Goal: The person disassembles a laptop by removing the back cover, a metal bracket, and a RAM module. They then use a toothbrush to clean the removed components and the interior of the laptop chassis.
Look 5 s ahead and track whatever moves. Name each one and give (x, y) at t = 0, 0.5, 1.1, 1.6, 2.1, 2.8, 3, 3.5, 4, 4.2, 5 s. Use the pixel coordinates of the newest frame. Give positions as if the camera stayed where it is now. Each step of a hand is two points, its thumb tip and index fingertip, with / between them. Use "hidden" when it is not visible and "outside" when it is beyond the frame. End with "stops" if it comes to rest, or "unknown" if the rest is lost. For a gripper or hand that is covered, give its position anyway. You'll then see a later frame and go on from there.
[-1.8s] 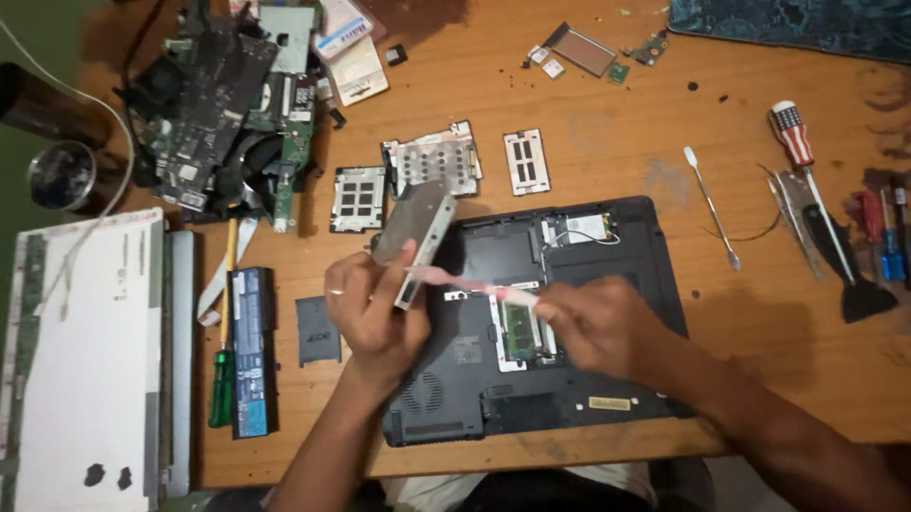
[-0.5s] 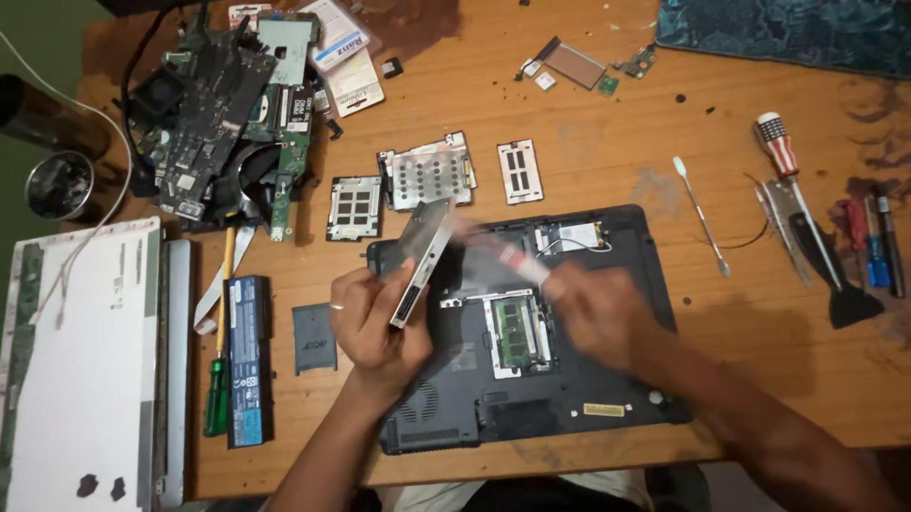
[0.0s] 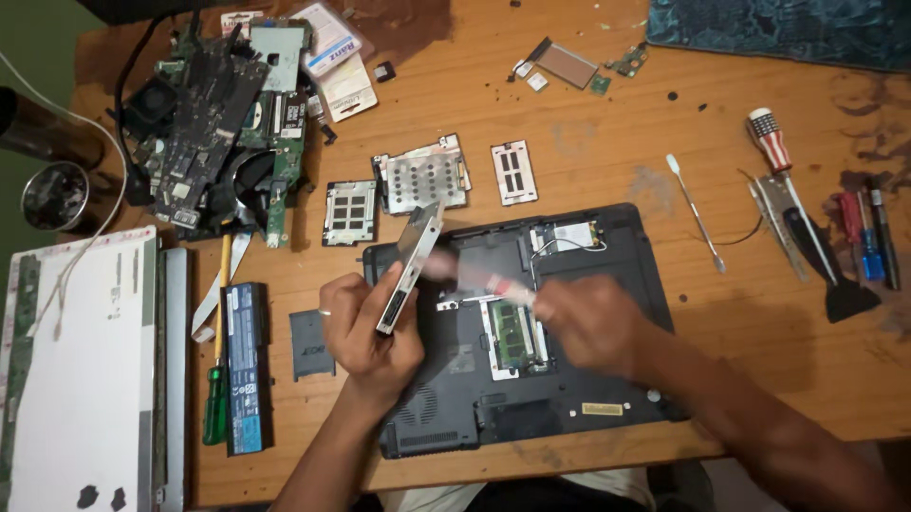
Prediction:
pink and white toothbrush: (504, 287) (489, 344) (493, 307) (490, 308) (482, 328) (488, 317) (488, 310) (483, 322) (480, 336) (480, 334) (578, 232)
silver optical drive with yellow label: (408, 262) (408, 262) (409, 259) (410, 262) (406, 263) (402, 262) (405, 263) (406, 261) (409, 261) (408, 262) (392, 271)
left hand: (410, 284)/(396, 261) (413, 289)/(396, 261) (410, 293)/(396, 265) (407, 297)/(396, 263) (412, 295)/(396, 265) (409, 288)/(394, 261) (409, 291)/(396, 263) (414, 295)/(398, 261) (413, 300)/(400, 263) (417, 298)/(399, 264) (397, 287)/(375, 268)
right hand: (552, 294)/(552, 298) (525, 342)/(532, 338) (517, 323)/(533, 329) (517, 325)/(534, 329) (521, 326)/(533, 334) (520, 328)/(531, 334) (520, 331)/(532, 337) (521, 330)/(538, 342) (522, 331)/(539, 346) (524, 331)/(535, 341) (591, 261)/(587, 278)

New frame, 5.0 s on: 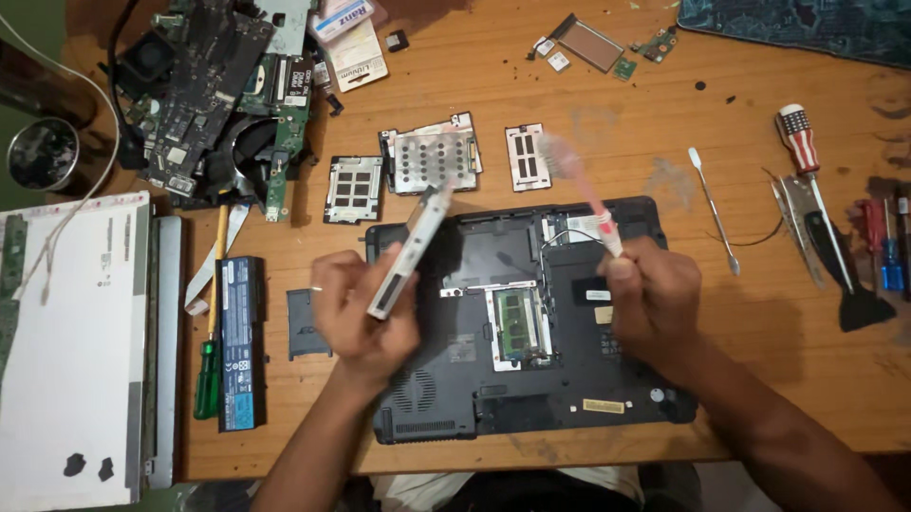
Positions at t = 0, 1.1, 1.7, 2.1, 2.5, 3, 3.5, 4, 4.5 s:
pink and white toothbrush: (605, 222) (778, 96) (684, 170) (659, 163) stops
silver optical drive with yellow label: (410, 253) (257, 234) (274, 246) stops
left hand: (410, 268)/(388, 247) (168, 228)/(178, 230) (184, 221)/(175, 222) (314, 220)/(304, 219) (489, 312)/(489, 301) (485, 322)/(495, 308) (487, 326)/(504, 304) (499, 317)/(500, 298) (498, 322)/(508, 301)
right hand: (614, 253)/(607, 270) (779, 127)/(770, 153) (703, 183)/(720, 171) (640, 195)/(650, 194) (569, 367)/(556, 343) (547, 398)/(533, 354) (543, 418)/(527, 355) stops

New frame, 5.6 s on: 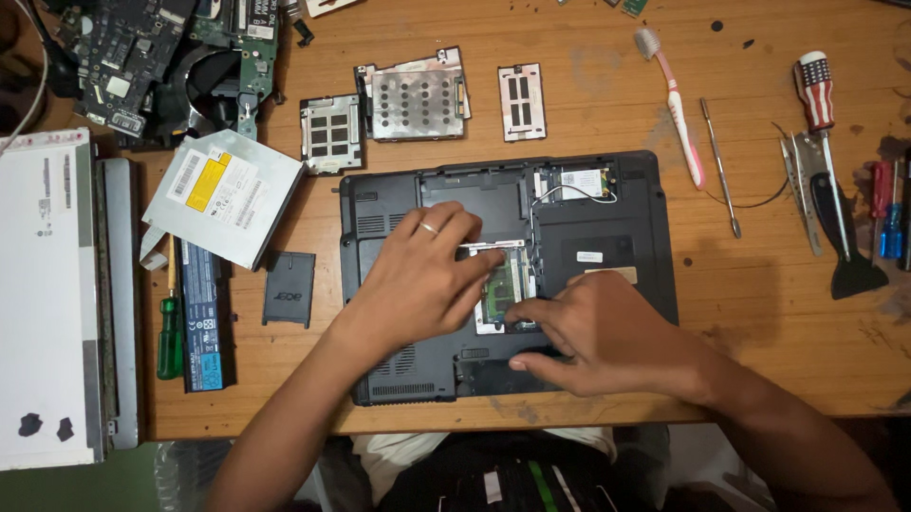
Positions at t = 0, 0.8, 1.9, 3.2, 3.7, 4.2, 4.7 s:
left hand: (482, 280)/(496, 258) (477, 285)/(495, 260) (476, 283)/(496, 256) (499, 256)/(488, 254) (479, 262)/(490, 250) (479, 261)/(490, 249) (469, 264)/(482, 251)
right hand: (519, 372)/(512, 322) (527, 347)/(512, 320) (521, 349)/(508, 316) (530, 334)/(513, 317) (529, 339)/(514, 319) stops

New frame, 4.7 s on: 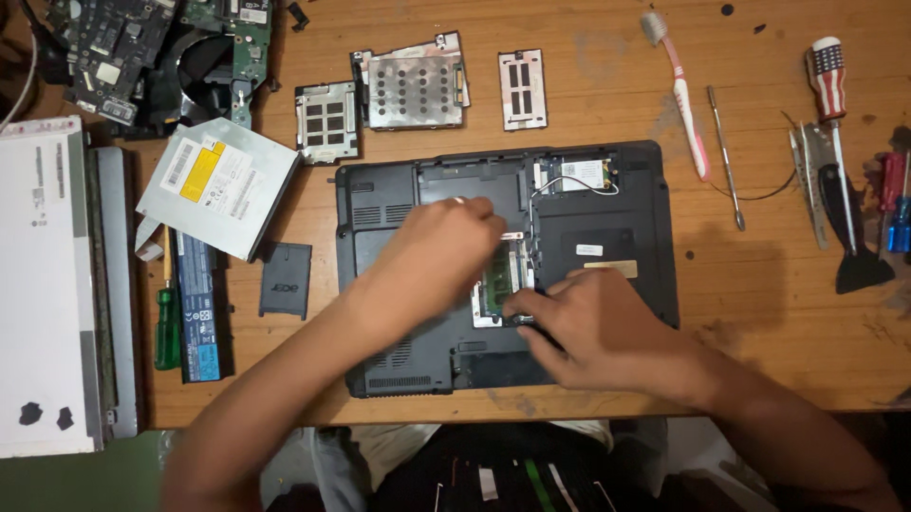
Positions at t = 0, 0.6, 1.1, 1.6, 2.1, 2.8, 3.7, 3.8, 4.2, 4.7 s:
left hand: (468, 255)/(482, 243) (482, 274)/(471, 262) (498, 308)/(487, 268) (512, 334)/(483, 274) (485, 329)/(490, 276) (493, 324)/(487, 275) (492, 325)/(475, 254) (472, 299)/(463, 233) (504, 323)/(503, 265) (494, 305)/(498, 279)
right hand: (527, 334)/(517, 314) (516, 295)/(514, 279) (519, 299)/(512, 282) (514, 302)/(505, 271) (525, 315)/(504, 275) (517, 308)/(501, 265) (522, 302)/(504, 259) (524, 292)/(509, 256) (533, 283)/(524, 267) (535, 282)/(533, 268)

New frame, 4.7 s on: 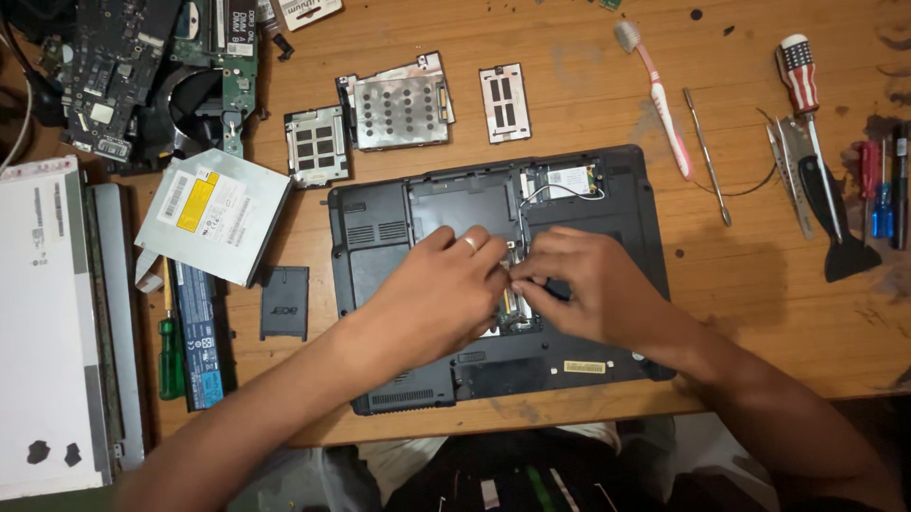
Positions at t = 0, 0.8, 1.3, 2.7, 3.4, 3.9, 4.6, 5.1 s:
pink and white toothbrush: (659, 100) (659, 100) (659, 100) (659, 100) (659, 100) (662, 91) (514, 226) (511, 237)
green RAM module: (497, 292) (501, 293) (505, 293) (512, 236) (432, 205) (449, 245) (435, 223) (455, 244)
left hand: (483, 316)/(484, 290) (483, 316)/(493, 278) (477, 319)/(491, 281) (501, 259)/(504, 244) (425, 209)/(434, 199) (455, 233)/(460, 224) (431, 225)/(430, 192) (454, 241)/(469, 201)
right hand: (521, 290)/(518, 277) (526, 288)/(527, 279) (528, 295)/(533, 287) (525, 269)/(523, 253) (554, 217)/(563, 210) (666, 111)/(693, 104) (563, 256)/(523, 215) (564, 261)/(511, 233)

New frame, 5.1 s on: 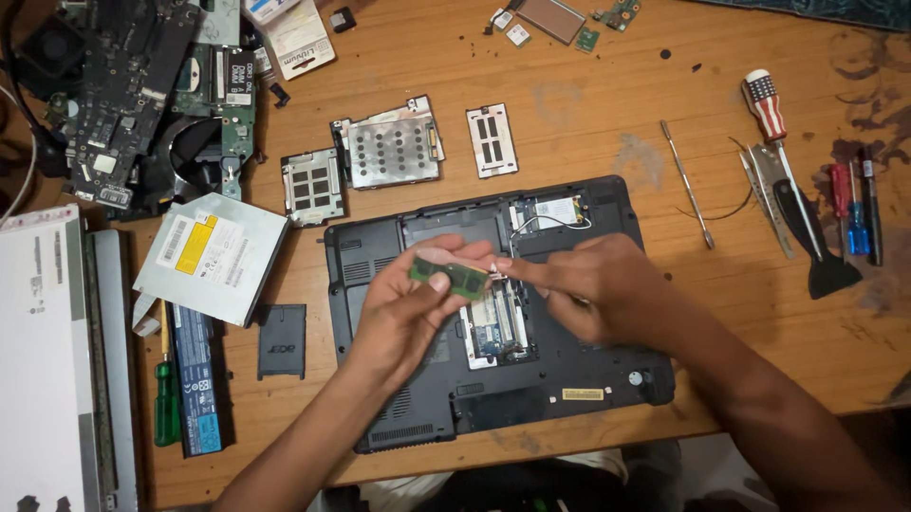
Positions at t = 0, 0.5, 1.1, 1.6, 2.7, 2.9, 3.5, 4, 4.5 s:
green RAM module: (448, 277) (421, 260) (451, 281) (429, 258) (438, 270) (436, 267) (431, 260) (454, 285) (430, 261)
left hand: (448, 275)/(460, 236) (422, 263)/(433, 228) (453, 279)/(466, 243) (423, 256)/(438, 226) (445, 272)/(461, 244) (438, 266)/(454, 239) (437, 265)/(449, 235) (451, 277)/(467, 250) (432, 260)/(444, 232)

